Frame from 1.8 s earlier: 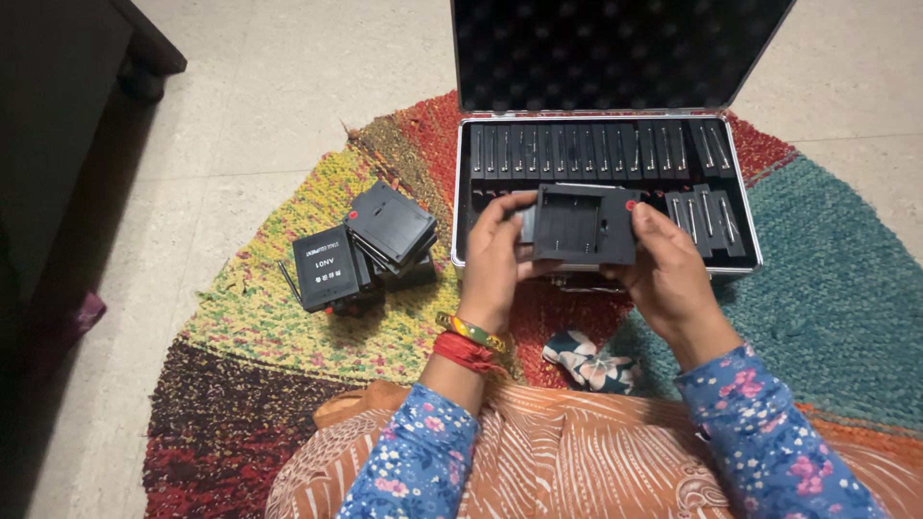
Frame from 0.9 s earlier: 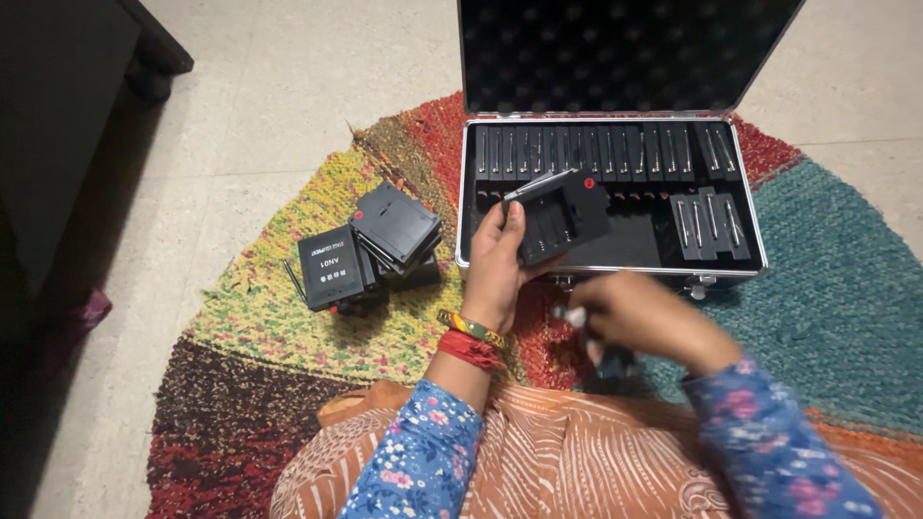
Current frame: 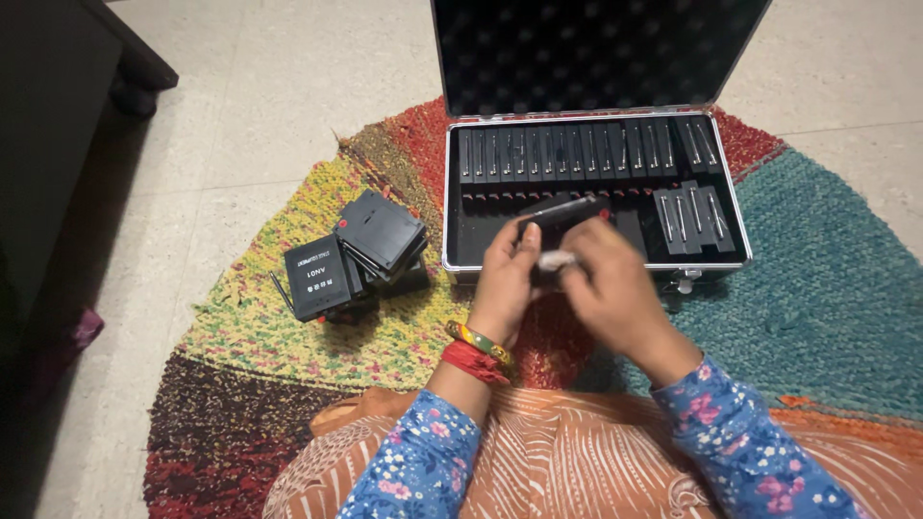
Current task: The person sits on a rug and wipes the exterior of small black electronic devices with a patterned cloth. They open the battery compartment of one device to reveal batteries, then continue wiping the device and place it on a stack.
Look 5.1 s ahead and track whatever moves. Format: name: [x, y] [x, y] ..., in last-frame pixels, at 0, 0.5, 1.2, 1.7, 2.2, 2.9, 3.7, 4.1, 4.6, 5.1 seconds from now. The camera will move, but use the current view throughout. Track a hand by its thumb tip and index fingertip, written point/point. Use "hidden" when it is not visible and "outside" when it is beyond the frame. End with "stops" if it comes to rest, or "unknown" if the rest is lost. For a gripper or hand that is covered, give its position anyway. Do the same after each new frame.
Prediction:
black electronic device: [562, 222] [582, 229] [561, 216] [558, 231] [559, 222] [545, 216] [583, 224] [581, 223] [565, 227] [556, 230]
patterned cloth: [555, 262] [565, 245] [555, 250] [580, 221] [562, 251] [561, 277] [560, 366] stops
left hand: [536, 228]/[549, 220] [559, 234]/[575, 236] [539, 226]/[545, 222] [539, 227]/[546, 225] [546, 232]/[541, 227] [519, 219]/[523, 213] [501, 217]/[507, 211] [512, 223]/[496, 206] [511, 226]/[497, 223] [526, 236]/[512, 230]
right hand: [569, 264]/[566, 251] [569, 257]/[573, 242] [572, 268]/[565, 247] [592, 245]/[587, 222] [577, 259]/[569, 244] [567, 278]/[554, 280] [626, 207]/[615, 209] [617, 215]/[621, 209] [582, 235]/[599, 227] [559, 253]/[581, 241]

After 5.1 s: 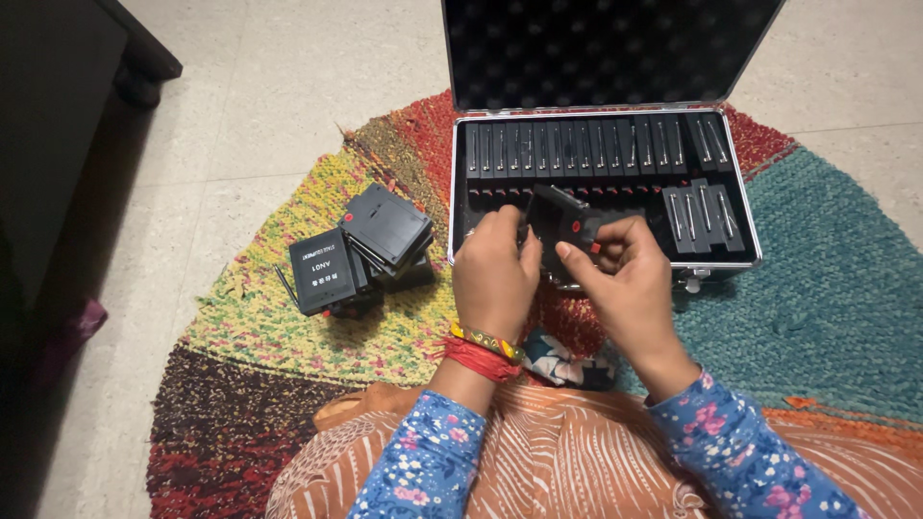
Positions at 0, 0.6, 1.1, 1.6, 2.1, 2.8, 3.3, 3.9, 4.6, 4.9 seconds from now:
black electronic device: [564, 226] [568, 228] [569, 221] [556, 226] [564, 233] [618, 211] [594, 225] [576, 225] [566, 247] [601, 218]
patterned cloth: [567, 363] [567, 363] [567, 363] [567, 363] [567, 363] [597, 376] [546, 221] [564, 209] [536, 206] [539, 218]
black battery cover: [525, 225] hidden hidden [541, 223] [546, 230] [602, 206] [582, 223] hidden hidden hidden
left hand: [533, 232]/[520, 226] [551, 233]/[536, 220] [558, 234]/[535, 202] [559, 230]/[529, 204] [563, 238]/[531, 220] [561, 390]/[572, 365] [521, 237]/[539, 194] [604, 243]/[538, 169] [565, 226]/[516, 185] [561, 225]/[559, 194]
right hand: [567, 250]/[589, 238] [567, 250]/[589, 241] [571, 249]/[593, 237] [593, 234]/[599, 220] [581, 240]/[596, 221] [668, 201]/[646, 200] [635, 208]/[625, 213] [585, 254]/[565, 216] [563, 267]/[559, 211] [597, 224]/[637, 170]

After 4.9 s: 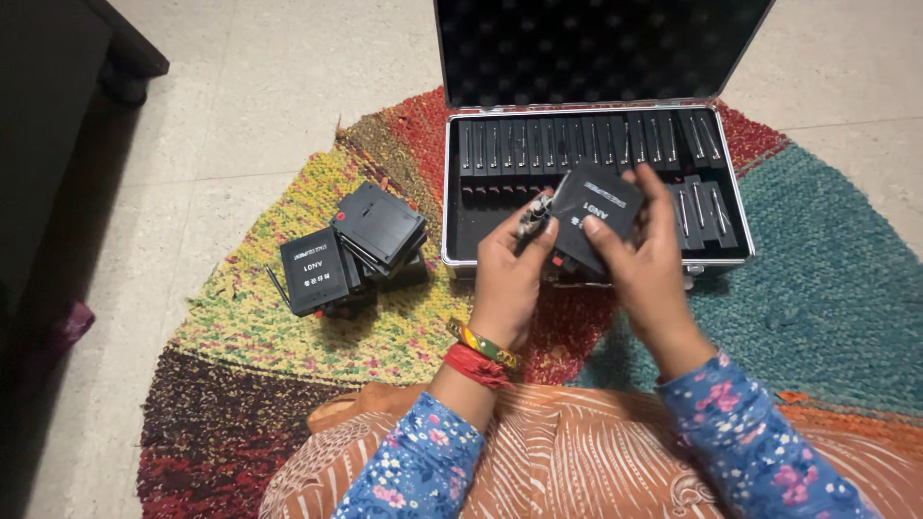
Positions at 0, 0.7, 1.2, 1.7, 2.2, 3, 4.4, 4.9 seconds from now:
black electronic device: [596, 216] [587, 237] [591, 208] [611, 205] [602, 194] [578, 214] [353, 249] [302, 256]
patterned cloth: [534, 218] [529, 216] [570, 227] [597, 242] [605, 259] [545, 235] [545, 312] [545, 312]
left hand: [555, 224]/[554, 193] [564, 262]/[580, 190] [571, 262]/[562, 182] [596, 272]/[579, 195] [602, 274]/[564, 199] [567, 239]/[560, 253] [336, 265]/[322, 249] [284, 262]/[214, 252]
right hand: [592, 223]/[631, 169] [599, 226]/[582, 207] [625, 211]/[599, 200] [647, 201]/[619, 200] [610, 221]/[617, 179] [598, 223]/[604, 195] [384, 288]/[393, 233] [350, 253]/[334, 219]

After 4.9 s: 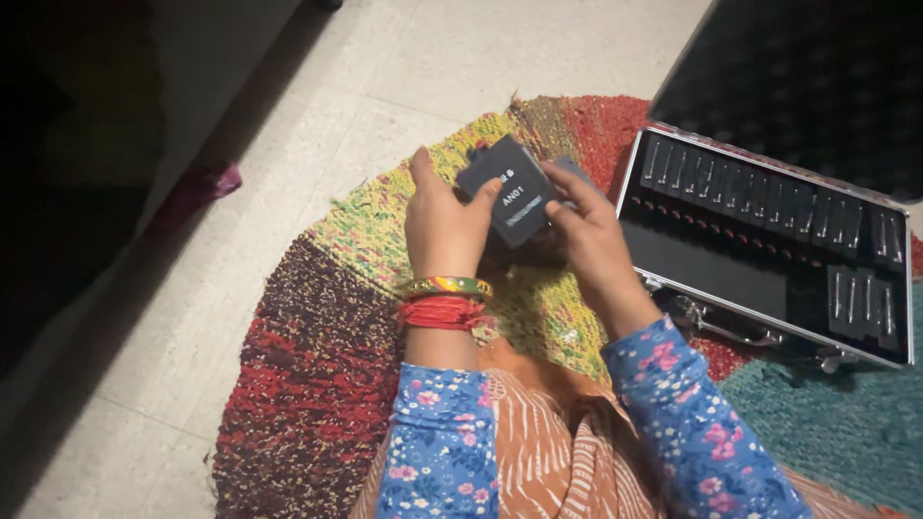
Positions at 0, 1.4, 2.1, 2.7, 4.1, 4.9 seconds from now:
black electronic device: [509, 192] [497, 197] [487, 204] stops
patterned cloth: [661, 335] [661, 335] [661, 335] [661, 335] [651, 307] [766, 265]
black electronic device: [838, 298] [838, 298] [838, 298] [838, 298] [826, 276] [797, 253]
left hand: [491, 190]/[429, 160] [477, 226]/[466, 230] [477, 231]/[463, 234] [559, 194]/[559, 171] [673, 345]/[662, 345] [755, 272]/[771, 250]
right hand: [548, 206]/[541, 171] [506, 226]/[521, 186] [496, 230]/[511, 193] [566, 231]/[571, 202] [810, 294]/[837, 282] [824, 273]/[819, 244]

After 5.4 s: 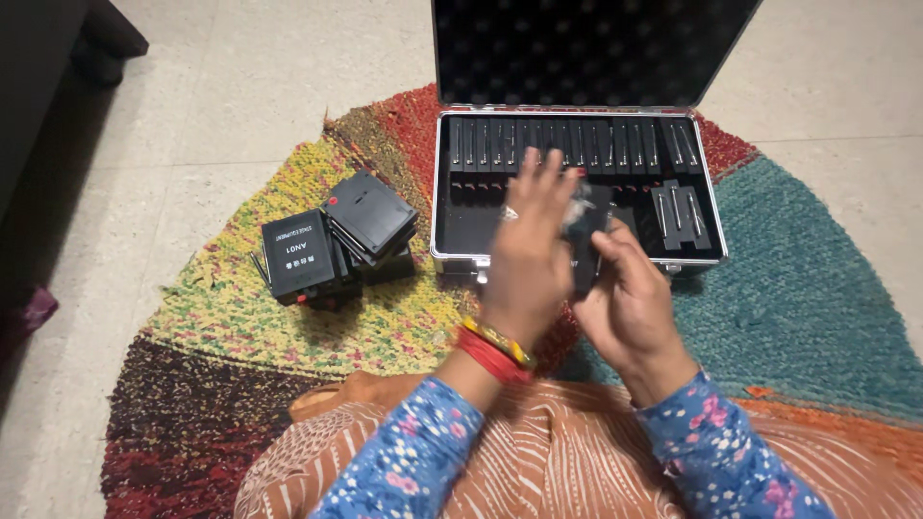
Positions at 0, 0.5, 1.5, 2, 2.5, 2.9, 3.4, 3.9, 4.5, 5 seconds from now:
patterned cloth: [580, 213] [595, 212] [544, 208] [556, 237] [570, 243] [573, 244] [564, 238] [575, 244] [554, 235] [560, 237]
black electronic device: [591, 238] [601, 238] [595, 218] [600, 213] [602, 204] [605, 207] [601, 202] [607, 201] [594, 223] [600, 215]
left hand: [555, 234]/[573, 167] [568, 242]/[575, 167] [552, 213]/[555, 192] [584, 249]/[569, 224] [582, 254]/[569, 227] [578, 264]/[571, 224] [580, 245]/[562, 219] [575, 264]/[573, 220] [579, 243]/[557, 221] [581, 243]/[565, 221]
right hand: [605, 231]/[586, 208] [628, 216]/[584, 199] [617, 212]/[601, 190] [592, 225]/[600, 214] [602, 225]/[610, 223] [603, 230]/[619, 226] [596, 228]/[607, 219] [606, 230]/[615, 225] [618, 222]/[630, 213] [605, 216]/[617, 216]

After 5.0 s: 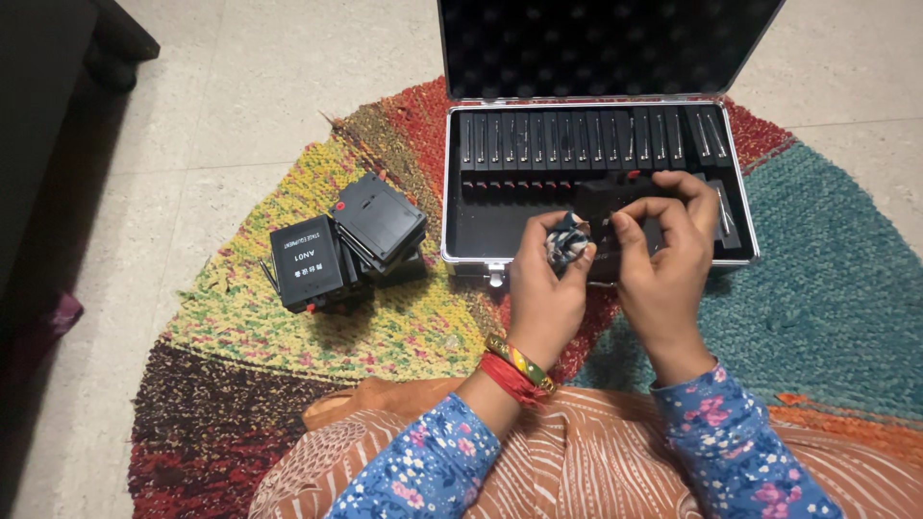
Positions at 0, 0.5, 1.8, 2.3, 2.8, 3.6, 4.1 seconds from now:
patterned cloth: [567, 241] [552, 236] [502, 224] [503, 220] [512, 221] [483, 211] [471, 203]
black electronic device: [609, 219] [601, 225] [554, 211] [557, 209] [567, 209] [537, 194] [526, 186]
left hand: [590, 245]/[573, 222] [579, 239]/[559, 215] [528, 224]/[520, 215] [526, 220]/[527, 209] [535, 221]/[541, 211] [507, 207]/[510, 194] [498, 200]/[498, 188]
right hand: [616, 216]/[629, 216] [652, 206]/[657, 205] [652, 203]/[666, 200] [638, 204]/[628, 202] [662, 197]/[644, 235] [624, 212]/[606, 239] [562, 280]/[558, 294]

